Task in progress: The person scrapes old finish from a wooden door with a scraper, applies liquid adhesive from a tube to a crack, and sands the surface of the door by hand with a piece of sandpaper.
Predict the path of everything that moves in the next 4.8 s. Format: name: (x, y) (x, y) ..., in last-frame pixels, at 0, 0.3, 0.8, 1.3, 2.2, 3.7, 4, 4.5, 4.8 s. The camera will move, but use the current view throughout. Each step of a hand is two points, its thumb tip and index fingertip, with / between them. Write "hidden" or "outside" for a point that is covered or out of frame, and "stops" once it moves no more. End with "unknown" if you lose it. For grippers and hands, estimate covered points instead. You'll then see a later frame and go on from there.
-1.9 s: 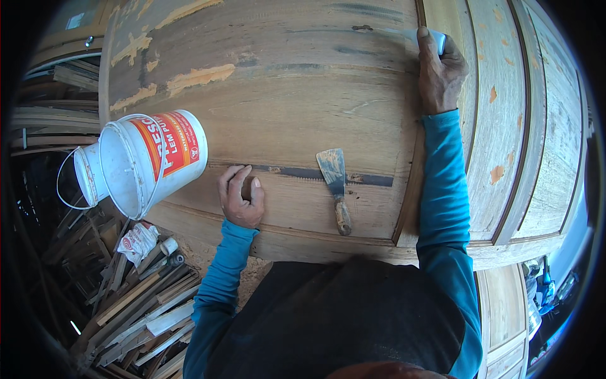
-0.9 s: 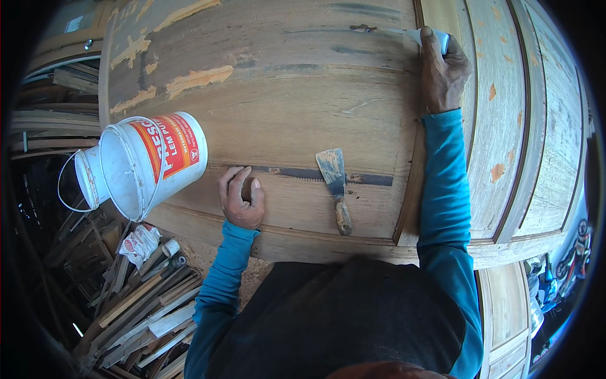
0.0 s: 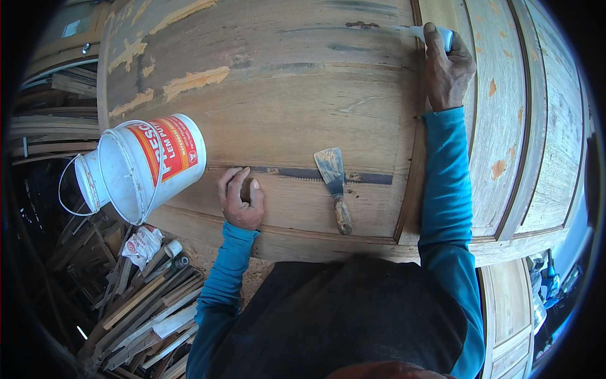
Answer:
small white glue bottle with thin nozzle: (434, 36) (434, 36) (436, 37) (437, 37) (442, 37) (407, 33) stops
right hand: (427, 27)/(427, 36) (427, 26)/(428, 33) (429, 26)/(429, 34) (432, 27)/(430, 35) (442, 29)/(440, 36) (402, 24)/(403, 38) stops

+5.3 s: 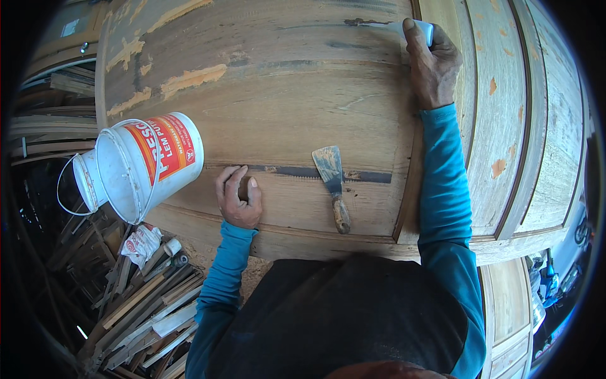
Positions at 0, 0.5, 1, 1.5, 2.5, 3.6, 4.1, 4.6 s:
small white glue bottle with thin nozzle: (413, 30) (403, 27) (413, 61) (271, 135) (266, 127) hidden hidden (255, 137)
left hand: (250, 182)/(243, 168) (243, 181)/(236, 169) (245, 170)/(238, 157) (261, 174)/(250, 156) (248, 195)/(243, 184) (255, 197)/(250, 187) (253, 195)/(249, 186) (249, 189)/(246, 181)
right hand: (405, 23)/(408, 33) (395, 21)/(390, 32) (404, 71)/(397, 55) (276, 136)/(282, 123) (273, 131)/(289, 99) (178, 166)/(186, 158) (155, 175)/(160, 167) (157, 143)/(173, 121)

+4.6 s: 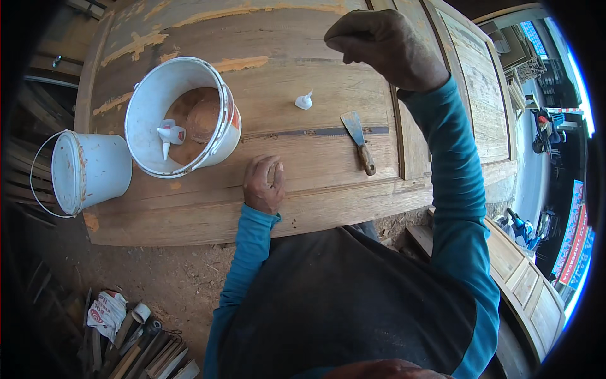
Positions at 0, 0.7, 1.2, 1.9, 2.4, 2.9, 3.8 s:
metal scraper with wooden handle: (360, 142) (356, 142) (381, 91) (374, 53) stops
left hand: (279, 166)/(275, 158) (352, 161)/(338, 140) (384, 102)/(374, 98) (376, 72)/(369, 59) (378, 75)/(370, 58) (381, 74)/(372, 55) (384, 73)/(375, 53)
right hand: (334, 42)/(332, 40) (430, 109)/(426, 107) (436, 122)/(434, 121) (432, 115)/(429, 115) (429, 111)/(426, 111) (420, 102)/(417, 102) (373, 33)/(372, 31)

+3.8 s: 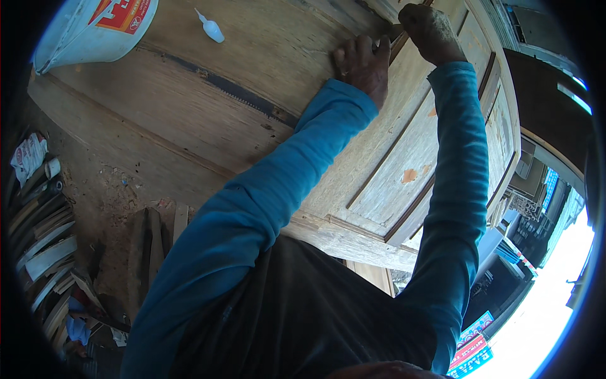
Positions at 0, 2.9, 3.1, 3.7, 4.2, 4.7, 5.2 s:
metal scraper with wooden handle: (390, 36) (384, 30) (385, 29) (386, 32) (384, 32) (391, 27) (389, 23)
right hand: (404, 19)/(405, 19) (396, 20)/(388, 4) (392, 16)/(389, 1) (385, 13)/outside outside (422, 18)/(422, 19) (432, 60)/(430, 61)

